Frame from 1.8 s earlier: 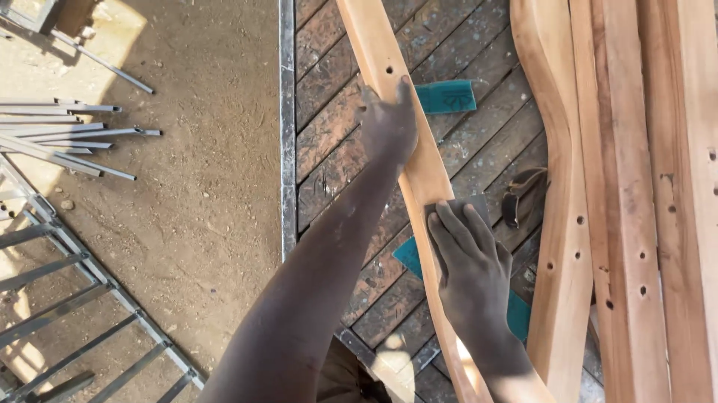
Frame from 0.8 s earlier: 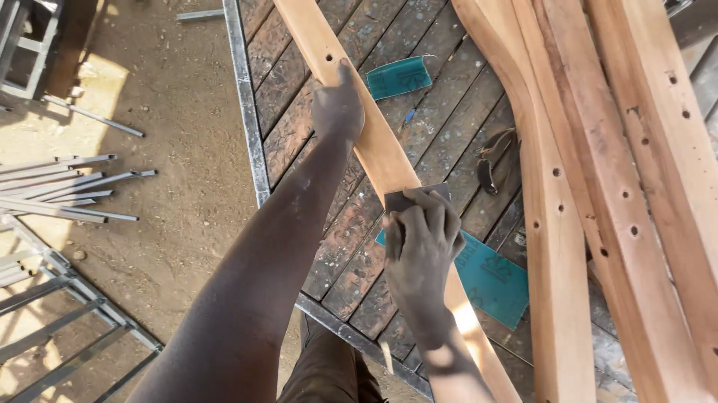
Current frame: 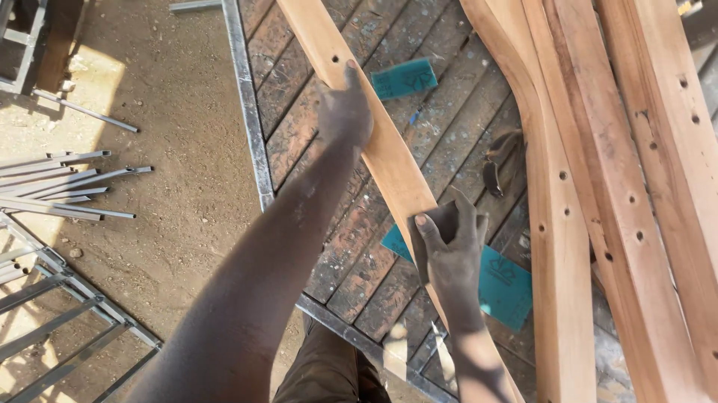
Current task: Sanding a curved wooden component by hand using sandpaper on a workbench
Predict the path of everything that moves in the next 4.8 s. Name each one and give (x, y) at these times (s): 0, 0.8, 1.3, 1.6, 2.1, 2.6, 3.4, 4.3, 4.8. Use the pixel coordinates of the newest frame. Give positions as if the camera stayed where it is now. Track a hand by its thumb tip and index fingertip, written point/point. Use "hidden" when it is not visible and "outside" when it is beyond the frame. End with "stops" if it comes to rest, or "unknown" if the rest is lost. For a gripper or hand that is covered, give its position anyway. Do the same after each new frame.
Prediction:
dark folded sandpaper: (430, 234) (411, 168) (416, 174) (422, 204) (427, 218) (414, 195) (440, 270) (433, 256) (440, 254)
left hand: (348, 62)/(319, 85) (356, 66)/(336, 85) (349, 64)/(333, 86) (344, 66)/(314, 87) (344, 68)/(335, 90) (340, 70)/(332, 92) (344, 70)/(333, 88) (337, 65)/(335, 81) (342, 91)/(344, 66)
right hand: (420, 220)/(449, 193) (395, 141)/(414, 132) (407, 146)/(425, 151) (413, 175)/(431, 159) (413, 189)/(433, 187) (405, 162)/(418, 165) (444, 259)/(467, 222) (443, 235)/(450, 206) (451, 231)/(456, 204)

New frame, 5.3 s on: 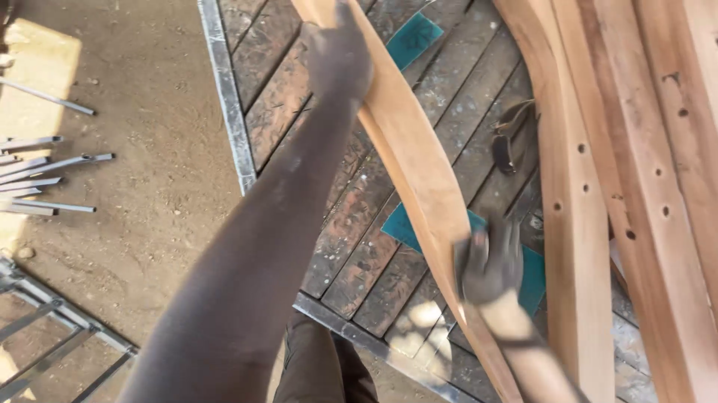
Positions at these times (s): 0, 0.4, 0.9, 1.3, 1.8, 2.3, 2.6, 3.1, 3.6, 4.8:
long curved wooden piece: (411, 143) (394, 140) (400, 137) (396, 119) (401, 129) (398, 135) (407, 138) (424, 165) (432, 172) (430, 157)
dark folded sandpaper: (467, 260) (458, 268) (450, 243) (415, 180) (441, 192) (459, 179) (466, 198) (470, 255) (474, 257) (463, 252)
left hand: (338, 2)/(325, 31) outside/(320, 24) outside/(316, 22) (334, 2)/(318, 21) (353, 35)/outside outside outside (436, 125)/(426, 106) (392, 159)/(432, 113) (391, 147)/(424, 101)
right hand: (481, 234)/(485, 209) (472, 247)/(472, 221) (464, 221)/(472, 189) (421, 152)/(434, 118) (458, 169)/(473, 145) (462, 157)/(497, 139) (480, 177)/(513, 162) (453, 252)/(497, 245) (461, 239)/(492, 236) (449, 246)/(468, 233)

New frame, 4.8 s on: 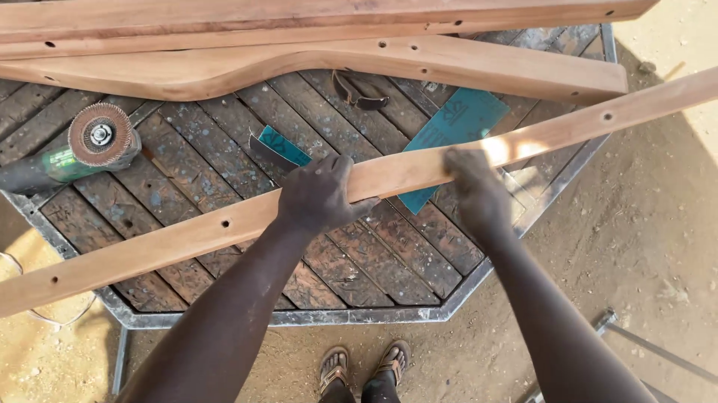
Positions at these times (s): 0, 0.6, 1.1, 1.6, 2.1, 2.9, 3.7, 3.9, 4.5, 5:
long curved wooden piece: (387, 176) (384, 176) (376, 177) (373, 177) (371, 178) (358, 182) (372, 180) (373, 179) (368, 182) (375, 181)
dark folded sandpaper: (462, 163) (463, 165) (453, 168) (448, 165) (420, 172) (405, 173) (446, 189) (399, 207) (462, 212) (466, 190)
left hand: (373, 203)/(344, 171) (376, 204)/(345, 171) (373, 209)/(343, 174) (374, 205)/(344, 174) (373, 204)/(342, 174) (374, 205)/(341, 174) (351, 172)/(342, 172) stops
right hand: (455, 173)/(448, 156) (454, 167)/(452, 150) (441, 179)/(437, 157) (440, 180)/(429, 156) (400, 181)/(393, 162) (378, 207)/(365, 175) (441, 190)/(442, 174) (378, 214)/(397, 189) (451, 217)/(459, 191) (457, 189)/(453, 166)

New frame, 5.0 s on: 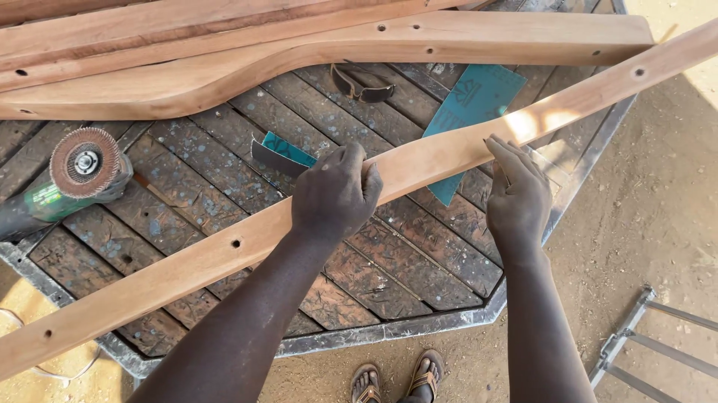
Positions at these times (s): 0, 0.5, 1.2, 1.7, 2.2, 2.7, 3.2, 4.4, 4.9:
dark folded sandpaper: (508, 163) (453, 157) (486, 160) (489, 157) (488, 141) (466, 150) (485, 141) (507, 138) (445, 172)
right hand: (496, 164)/(489, 139) (419, 193)/(411, 166) (471, 162)/(468, 140) (474, 171)/(457, 152) (488, 151)/(474, 127) (449, 155)/(439, 134) (477, 141)/(471, 126) (493, 141)/(488, 123) (403, 212)/(391, 189)

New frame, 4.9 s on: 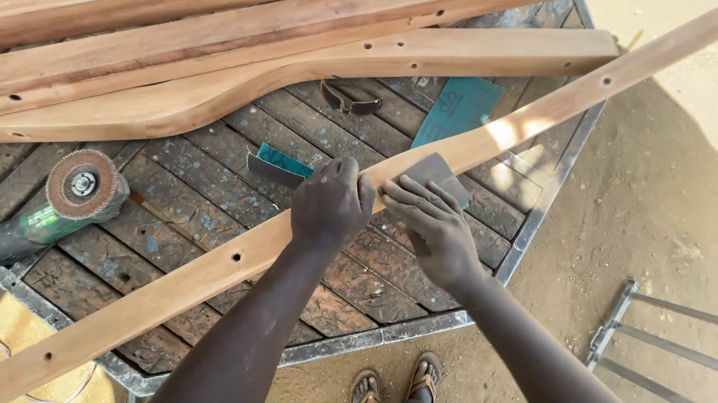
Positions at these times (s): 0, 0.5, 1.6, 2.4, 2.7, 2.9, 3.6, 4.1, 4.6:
dark folded sandpaper: (433, 182) (452, 181) (463, 159) (464, 160) (470, 166) (473, 165) (469, 163) (451, 175) (475, 168)
right hand: (396, 221)/(383, 200) (419, 203)/(406, 190) (450, 156)/(458, 136) (453, 156)/(460, 139) (461, 162)/(465, 139) (469, 161)/(461, 144) (459, 168)/(444, 155) (439, 194)/(416, 183) (464, 174)/(463, 153)

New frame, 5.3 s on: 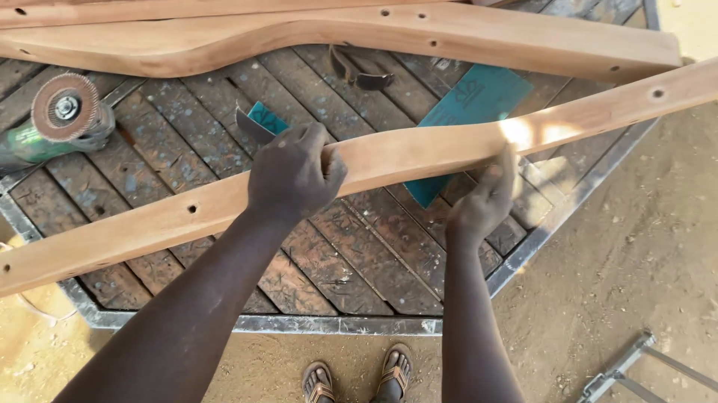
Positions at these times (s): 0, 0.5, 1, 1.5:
dark folded sandpaper: (496, 169) (449, 144) (434, 150) (519, 139)
right hand: (466, 177)/(482, 148) (427, 157)/(419, 138) (415, 163)/(410, 137) (490, 175)/(516, 127)

